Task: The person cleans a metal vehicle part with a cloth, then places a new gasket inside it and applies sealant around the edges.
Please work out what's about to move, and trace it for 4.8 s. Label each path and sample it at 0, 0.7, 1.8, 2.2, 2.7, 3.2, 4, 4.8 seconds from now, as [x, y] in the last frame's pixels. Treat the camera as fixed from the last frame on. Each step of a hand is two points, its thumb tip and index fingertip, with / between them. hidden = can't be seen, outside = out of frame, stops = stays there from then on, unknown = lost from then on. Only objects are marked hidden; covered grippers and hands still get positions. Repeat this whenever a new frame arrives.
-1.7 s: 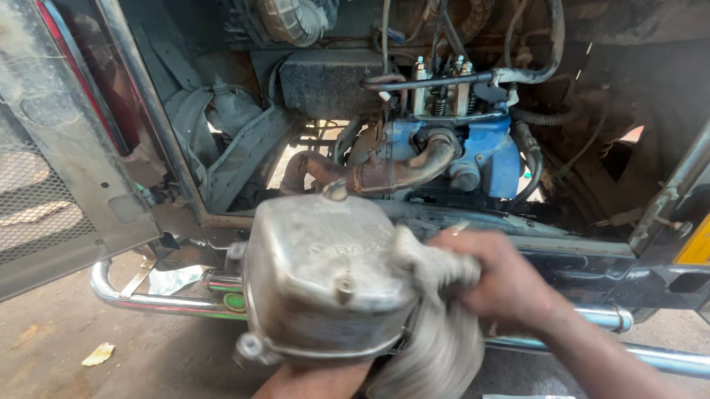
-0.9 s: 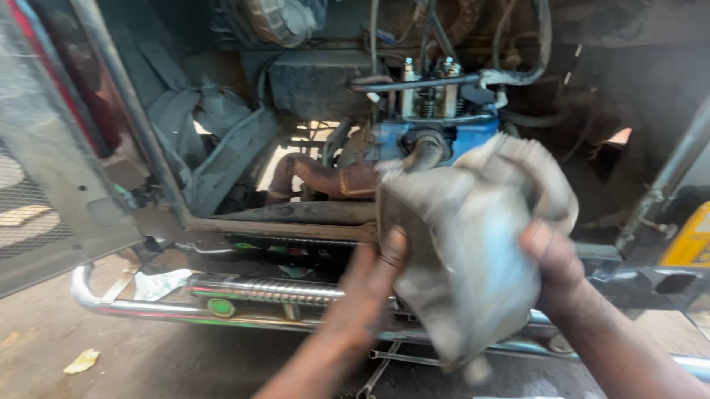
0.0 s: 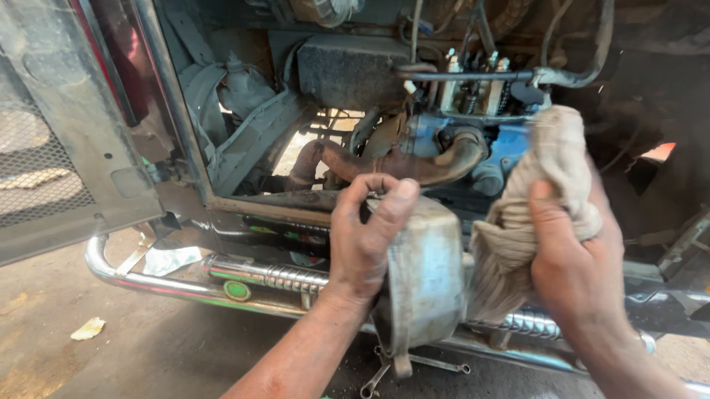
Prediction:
metal valve cover: [422, 272] [425, 294] [395, 224] [385, 257] [374, 217] [395, 210] [412, 238] [397, 246]
grey ribbed cloth: [532, 211] [438, 255] [435, 299] [473, 296] [372, 330] [435, 337] [581, 269] [515, 264]
left hand: [402, 193]/[401, 197] [409, 196]/[400, 188] [315, 156]/[350, 164] [289, 161]/[355, 163] [261, 171]/[354, 153] [303, 185]/[361, 153] [323, 204]/[389, 164] [333, 196]/[392, 176]
right hand: [529, 197]/[524, 178] [437, 262]/[428, 203] [434, 372]/[404, 307] [464, 309]/[465, 256] [421, 354]/[424, 300] [473, 327]/[464, 293] [665, 175]/[641, 170] [505, 335]/[497, 273]

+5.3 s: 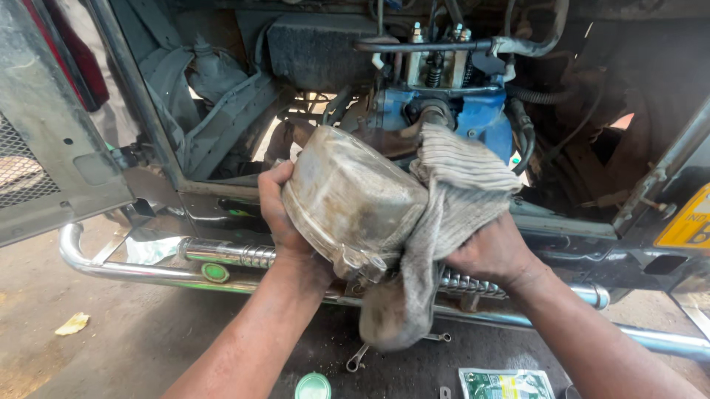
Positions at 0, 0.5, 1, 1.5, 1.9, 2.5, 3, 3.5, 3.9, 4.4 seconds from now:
metal valve cover: [353, 202] [335, 199] [414, 278] [413, 294] [362, 269] [481, 187] [443, 175] [422, 229] [468, 236] [461, 235]
grey ribbed cloth: [444, 216] [468, 215] [455, 243] [444, 235] [485, 237] [462, 320] [470, 313] [616, 235] [487, 254] [473, 272]
left hand: [287, 165]/[348, 150] [256, 156]/[288, 142] [426, 275]/[431, 135] [417, 292]/[420, 131] [349, 215]/[341, 95] [362, 225]/[378, 114] [397, 280]/[334, 129] [402, 294]/[373, 167] [410, 298]/[404, 206] [433, 311]/[438, 218]
right hand: [419, 248]/[423, 188] [489, 191]/[477, 175] [431, 232]/[405, 211] [419, 235]/[414, 223] [476, 224]/[462, 195] [448, 246]/[446, 211] [476, 217]/[462, 212] [660, 111]/[652, 83] [439, 334]/[437, 255] [451, 333]/[449, 289]

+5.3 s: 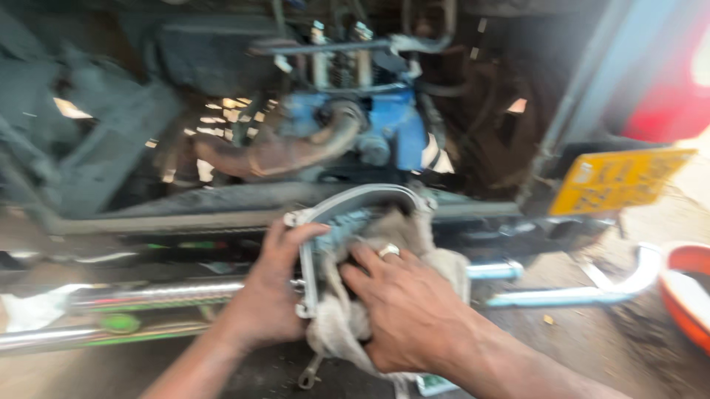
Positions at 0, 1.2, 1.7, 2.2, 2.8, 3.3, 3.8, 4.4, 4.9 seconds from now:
metal valve cover: [357, 238] [309, 274] [297, 247] [297, 264] [334, 247] [337, 262] [351, 314] outside outside
grey ribbed cloth: [377, 294] [383, 336] [399, 305] [404, 319] [516, 260] [429, 300] [382, 252] [409, 334] outside
left hand: [338, 315]/[328, 228] [343, 329]/[323, 237] [345, 322]/[328, 233] [344, 333]/[332, 233] [347, 322]/[325, 235] [349, 322]/[326, 238] [338, 295]/[303, 231] [329, 372]/[344, 283] outside/[316, 365]
right hand: [361, 337]/[353, 281] [343, 345]/[328, 255] [361, 284]/[350, 258] [368, 276]/[353, 256] [509, 223]/[476, 197] [376, 271]/[385, 261] [363, 250]/[358, 220] [437, 398]/[408, 357] outside

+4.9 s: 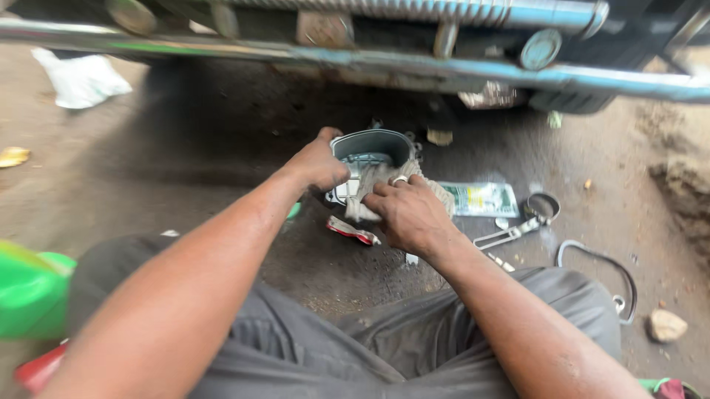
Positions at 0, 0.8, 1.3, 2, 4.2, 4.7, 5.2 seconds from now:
metal valve cover: [372, 164] [367, 229] [373, 208] stops
grey ribbed cloth: [394, 191] [404, 218] [384, 219] [380, 269] [390, 295] stops
red plastic funnel: [42, 368] [42, 368] [42, 368] hidden [143, 283] [161, 63] [435, 193]
green gasket packet: [200, 222] [200, 222] hidden hidden [142, 311] [231, 190] [343, 193]
new black rubber gasket: hidden hidden hidden hidden hidden [239, 190] [345, 199]
left hand: [340, 175]/[335, 131] [346, 224]/[344, 197] [414, 211]/[413, 193] [259, 228]/[286, 202] unknown
right hand: [380, 223]/[370, 205] [427, 223]/[426, 206] [392, 205]/[397, 206] [383, 255]/[382, 252] [169, 296]/[163, 290] [274, 187]/[279, 176] [472, 245]/[480, 236]

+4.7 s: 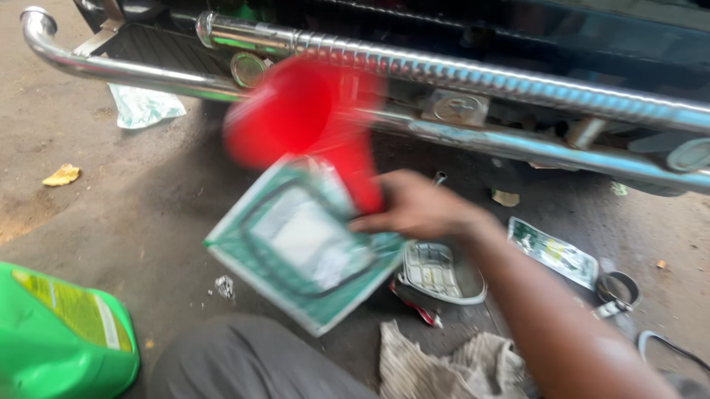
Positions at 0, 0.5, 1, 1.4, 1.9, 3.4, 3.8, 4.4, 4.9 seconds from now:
red plastic funnel: [311, 122] [576, 272] [566, 317] outside stops
green gasket packet: [305, 244] [447, 258] [442, 275] [445, 314] [450, 325] [484, 308] [488, 298] [451, 285] [456, 301]
new black rubber gasket: [308, 238] [440, 259] [425, 272] [429, 311] [432, 322] hidden [472, 294] [440, 290] [446, 302]
flat steel blade: hidden hidden hidden [546, 237] [651, 286] [530, 268] [631, 232] [509, 279] [514, 284]
left hand: [183, 292]/[103, 225] [420, 228]/[429, 205] [433, 230]/[433, 222] [469, 234]/[465, 231] [480, 234]/[481, 232] [506, 236]/[486, 247] [477, 223]/[477, 221] [477, 220]/[473, 215] [483, 222]/[475, 222]
right hand: [356, 239]/[356, 220] [568, 311]/[572, 297] [619, 327]/[613, 315] [538, 253]/[519, 250] [599, 285]/[623, 271] [490, 260]/[491, 256] [554, 230]/[569, 214] [500, 254]/[488, 232] [495, 255]/[496, 232]

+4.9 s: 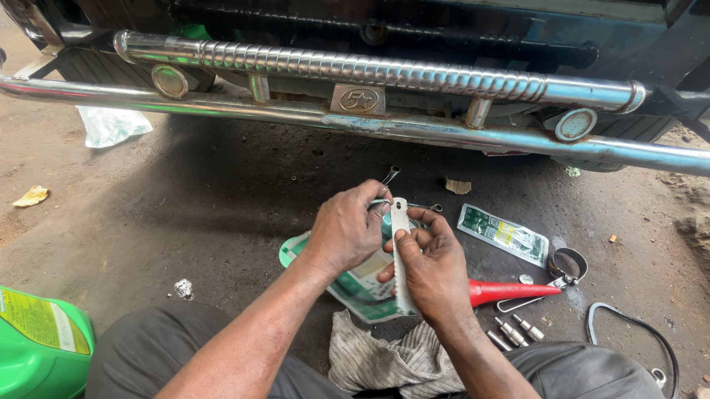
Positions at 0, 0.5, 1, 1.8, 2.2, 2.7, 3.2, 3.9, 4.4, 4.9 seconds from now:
metal valve cover: [408, 246] [408, 246] [408, 246] [408, 246] [408, 246] [408, 246] [408, 246] [408, 246] [386, 252] [384, 263]
green gasket packet: [361, 277] [378, 290] [404, 273] [441, 249] [451, 229] [439, 239] [504, 248] [485, 273] stops
new black rubber gasket: [361, 280] [376, 293] [400, 275] [446, 241] [454, 225] [433, 238] [347, 128] [409, 236] [416, 283] [465, 268]
flat steel blade: [402, 255] [408, 249] [467, 196] [571, 209] [529, 215] [497, 212] [573, 205] [575, 283] stops
strip of green plastic packaging: hidden hidden hidden [220, 193] [234, 228] [252, 270] stops
left hand: [389, 204]/[386, 205] [404, 226]/[407, 228] [402, 212]/[408, 202] [187, 133]/[190, 131] [358, 191]/[367, 169] [393, 219]/[396, 211] [312, 153]/[300, 173] [427, 287]/[401, 272] [363, 221]/[360, 215] [354, 243]/[336, 242]
right hand: [400, 233]/[409, 214] [412, 225]/[413, 215] [444, 217]/[447, 200] [523, 206]/[522, 213] [503, 218]/[488, 218] [464, 217]/[459, 213] [553, 211]/[550, 210] [443, 219]/[436, 212] [447, 283]/[443, 283] [472, 265]/[468, 254]

